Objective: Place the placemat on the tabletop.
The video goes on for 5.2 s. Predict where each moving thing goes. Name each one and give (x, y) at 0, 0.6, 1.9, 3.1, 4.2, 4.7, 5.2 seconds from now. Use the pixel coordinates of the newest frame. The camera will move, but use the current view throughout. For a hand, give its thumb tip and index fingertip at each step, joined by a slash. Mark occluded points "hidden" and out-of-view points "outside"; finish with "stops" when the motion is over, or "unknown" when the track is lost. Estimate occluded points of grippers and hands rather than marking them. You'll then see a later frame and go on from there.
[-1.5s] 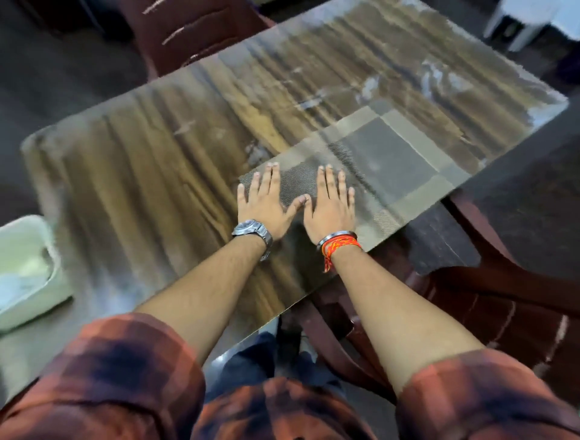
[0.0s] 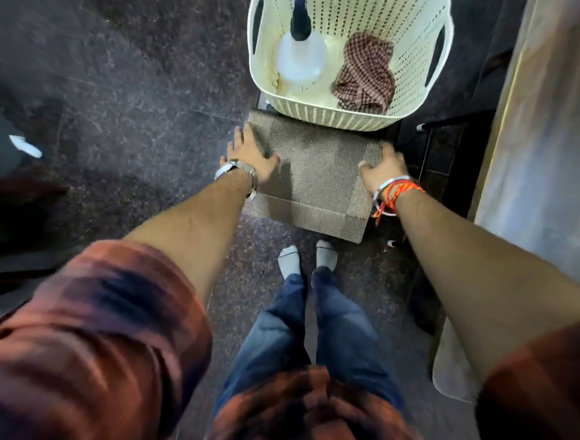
grey-brown woven placemat: (311, 174) (319, 184) outside hidden outside outside outside
left hand: (279, 156)/(244, 123) (288, 142)/(260, 96) unknown
right hand: (361, 163)/(380, 145) (364, 134)/(376, 129) unknown

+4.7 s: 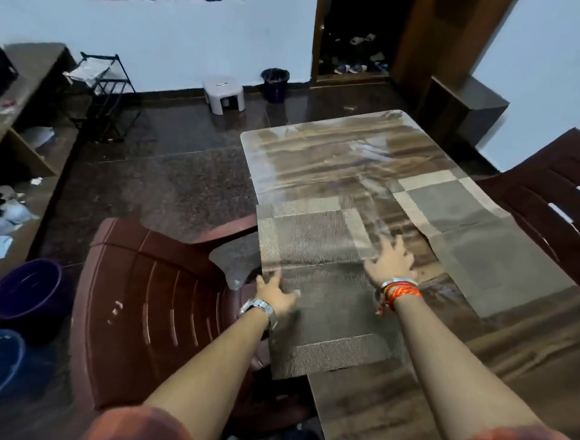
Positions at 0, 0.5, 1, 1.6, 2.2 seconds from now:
grey-brown woven placemat: (324, 279) (327, 274) (330, 274) (340, 276) (340, 270)
left hand: (298, 290)/(279, 265) (306, 291)/(286, 262) (315, 308)/(301, 265) (319, 320)/(300, 272) (319, 319)/(298, 269)
right hand: (367, 263)/(376, 238) (315, 271)/(337, 256) (317, 276)/(337, 259) (325, 278)/(345, 261) (324, 272)/(343, 255)

